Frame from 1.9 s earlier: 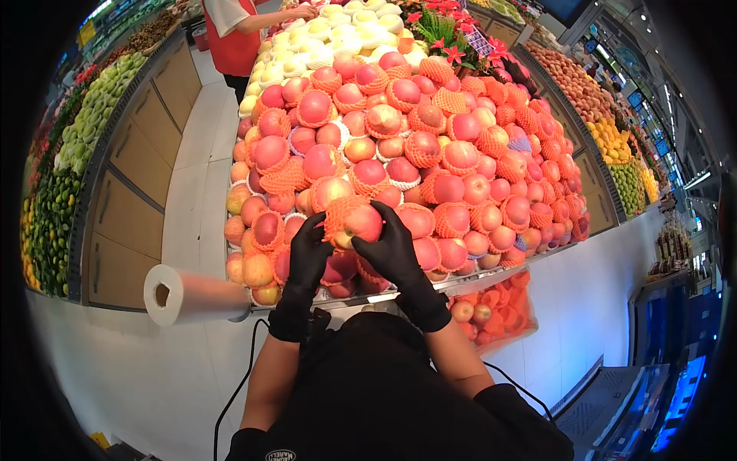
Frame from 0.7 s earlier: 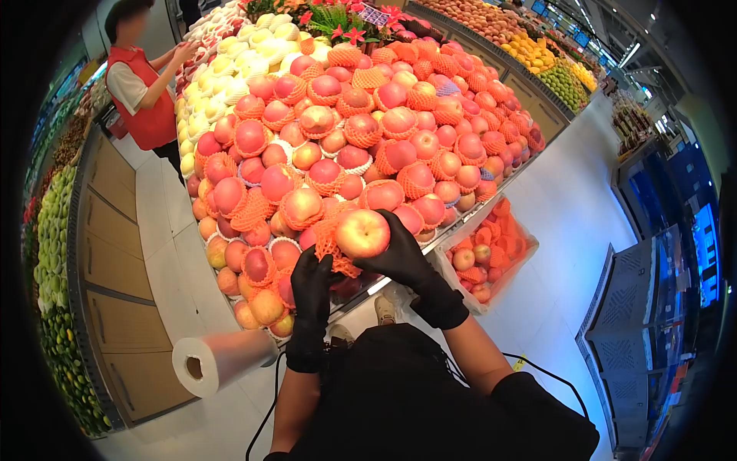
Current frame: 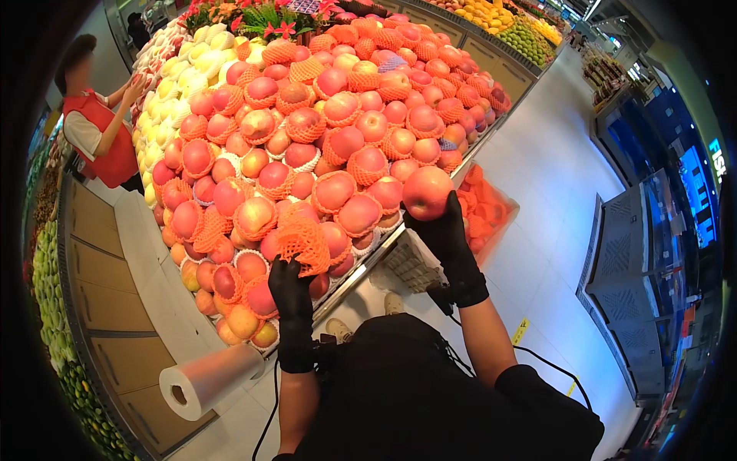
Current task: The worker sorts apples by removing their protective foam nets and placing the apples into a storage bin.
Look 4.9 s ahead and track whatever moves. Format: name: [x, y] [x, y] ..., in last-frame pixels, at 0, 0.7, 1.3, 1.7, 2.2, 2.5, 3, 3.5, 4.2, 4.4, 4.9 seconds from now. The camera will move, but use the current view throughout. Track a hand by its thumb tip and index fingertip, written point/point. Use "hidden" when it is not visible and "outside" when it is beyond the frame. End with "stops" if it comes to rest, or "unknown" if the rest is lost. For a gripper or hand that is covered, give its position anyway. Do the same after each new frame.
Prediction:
red-yellow apple: [427, 192] [506, 202] [501, 216] [482, 215] [472, 211] stops
orange foam net: [302, 244] [376, 217] [390, 221] [389, 225] [383, 242] [393, 232] [434, 217] [480, 213] [488, 193] [488, 193] hidden
left hand: [300, 263]/[300, 250] [390, 237]/[387, 224] [406, 225]/[399, 214] [404, 217]/[394, 212] [403, 238]/[391, 230] [410, 224]/[399, 219] [444, 213]/[437, 208] [463, 216]/[452, 208] [404, 224]/[399, 219] [384, 233]/[381, 228] [348, 250]/[351, 244]
right hand: [412, 207]/[417, 188] [507, 206]/[512, 196] [496, 217]/[501, 212] [477, 218]/[488, 211] [469, 214]/[477, 207] [482, 212]/[487, 208] [486, 204]/[477, 201] [492, 205]/[490, 202] [501, 190]/[504, 185] [495, 191]/[496, 187] [478, 193]/[476, 191]

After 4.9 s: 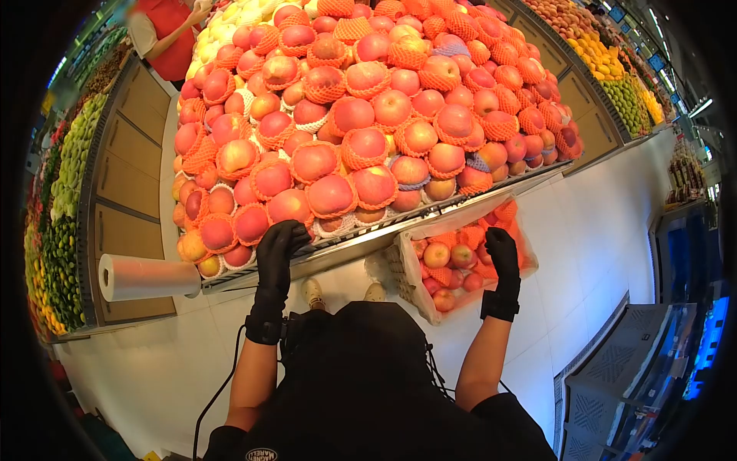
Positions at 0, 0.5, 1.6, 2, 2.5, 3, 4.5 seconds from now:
left hand: [283, 228]/[296, 223] [233, 225]/[244, 219] [185, 211]/[191, 202] [183, 212]/[188, 202] [190, 211]/[192, 198] [203, 195]/[209, 183] [173, 209]/[178, 203]
right hand: [487, 234]/[488, 229] [434, 222]/[436, 215] [324, 170]/[329, 170] [285, 116]/[287, 98] [310, 102]/[310, 84] [346, 110]/[352, 95] [253, 52]/[245, 30]

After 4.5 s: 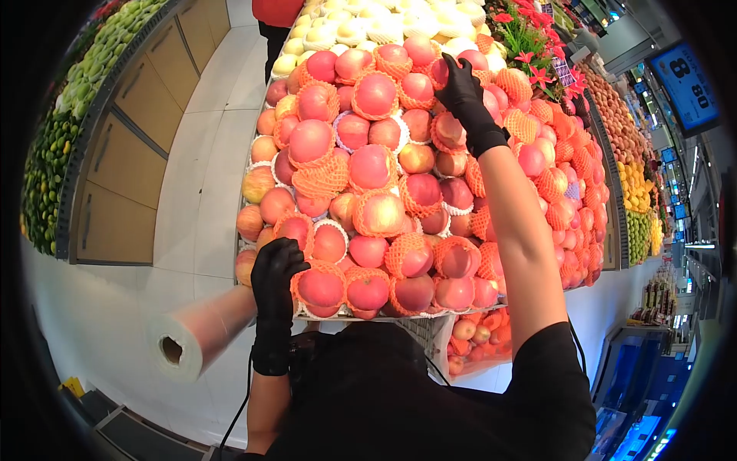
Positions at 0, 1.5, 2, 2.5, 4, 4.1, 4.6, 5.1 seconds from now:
pink-red apple: [442, 73] [449, 285] [461, 289] [450, 305] [449, 279] [463, 281] [473, 304] [481, 326]
orange foam net: [439, 80] [439, 292] [453, 290] [449, 302] [364, 274] [354, 277] [348, 282] [385, 299]
left hand: [284, 252]/[286, 240] [420, 265]/[415, 237] [420, 270]/[419, 244] [422, 272]/[418, 244] [353, 258]/[349, 234] [350, 261]/[345, 237] [337, 265]/[343, 246] [373, 292]/[372, 267]
right hand: [438, 89]/[443, 56] [415, 291]/[458, 240] [428, 291]/[462, 245] [433, 302]/[453, 264] [430, 285]/[457, 248] [448, 285]/[446, 253] [453, 306]/[467, 274] [451, 327]/[495, 301]

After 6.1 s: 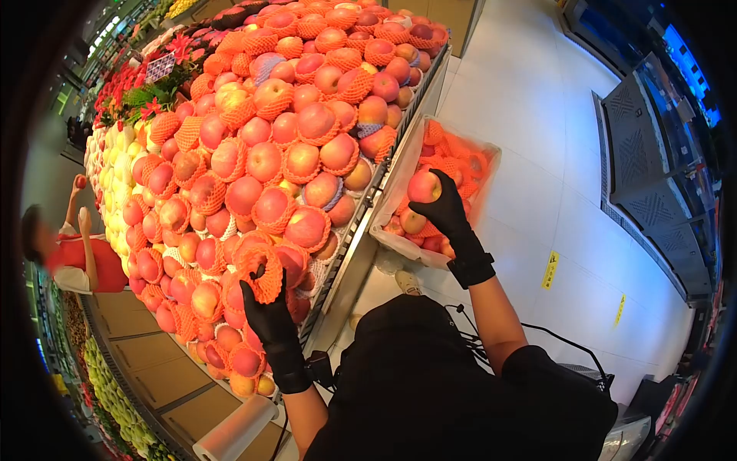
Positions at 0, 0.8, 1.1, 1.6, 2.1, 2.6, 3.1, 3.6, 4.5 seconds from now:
pink-red apple: [424, 187] [472, 174] [473, 163] [473, 164] [473, 164] [473, 164] [473, 164] hidden hidden
orange foam net: [260, 270] [308, 251] [319, 256] [349, 232] [402, 228] [434, 169] [429, 176] hidden hidden
left hand: [278, 280]/[261, 264] [312, 251]/[312, 244] [320, 254]/[316, 244] [344, 228]/[347, 220] [404, 222]/[396, 214] [362, 257]/[356, 248] [317, 287]/[318, 280] [301, 316]/[308, 307] [230, 364]/[235, 351]
right hand: [411, 205]/[427, 176] [467, 182]/[479, 168] [467, 171]/[480, 158] [469, 175]/[469, 172] [412, 222]/[405, 214] [438, 165]/[441, 159] [437, 163]/[435, 160] [404, 183]/[399, 181] [304, 244]/[310, 243]

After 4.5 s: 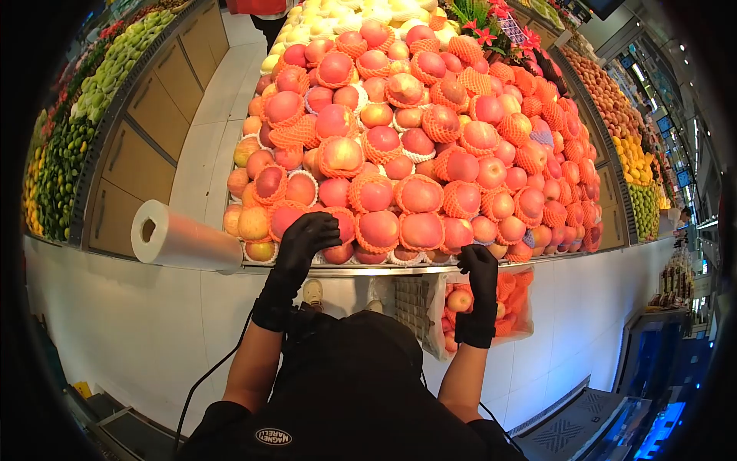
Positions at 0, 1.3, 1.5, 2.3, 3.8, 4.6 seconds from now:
large red apple: [335, 68] [335, 68] [335, 68] [330, 70] [356, 89] [351, 156]
orange foam net: [335, 81] [335, 81] [335, 81] [322, 77] [341, 92] [329, 152]
left hand: [316, 220]/[330, 219] [264, 198]/[273, 189] [262, 196]/[269, 186] [252, 189]/[257, 181] [278, 159]/[286, 149] [336, 176]/[333, 153]
right hand: [466, 247]/[463, 250] [416, 127]/[416, 109] [412, 100]/[411, 78] [324, 80]/[317, 53] [343, 104]/[334, 64] [331, 180]/[335, 115]

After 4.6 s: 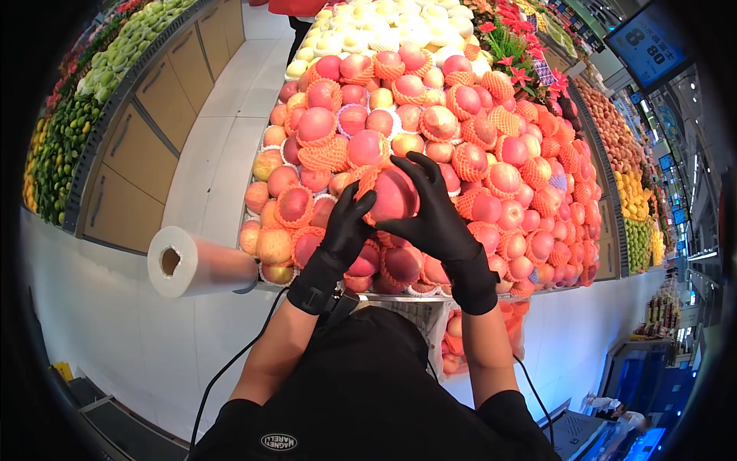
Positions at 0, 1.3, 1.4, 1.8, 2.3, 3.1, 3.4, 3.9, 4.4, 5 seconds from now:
large red apple: [393, 195] [378, 214] [378, 215] [363, 222] [363, 233] [400, 256] [443, 275] [483, 300] [494, 313] [495, 318]
orange foam net: [370, 188] [356, 218] [349, 220] [343, 230] [344, 217] [382, 241] [424, 261] [466, 290] [476, 309] [478, 311]
left hand: [377, 216]/[377, 192] [344, 196]/[363, 190] [342, 196]/[364, 192] [347, 207]/[366, 203] [347, 239]/[353, 217] [371, 269]/[375, 240] [417, 283]/[418, 258] [457, 309]/[462, 290] [481, 315]/[477, 297] [471, 329]/[471, 305]
right hand: [381, 227]/[396, 162] [371, 238]/[397, 198] [369, 239]/[401, 199] [367, 252]/[373, 212] [342, 255]/[386, 214] [382, 280]/[425, 234] [429, 299]/[465, 258] [469, 318]/[500, 282] [478, 329]/[508, 295] [481, 334]/[512, 302]

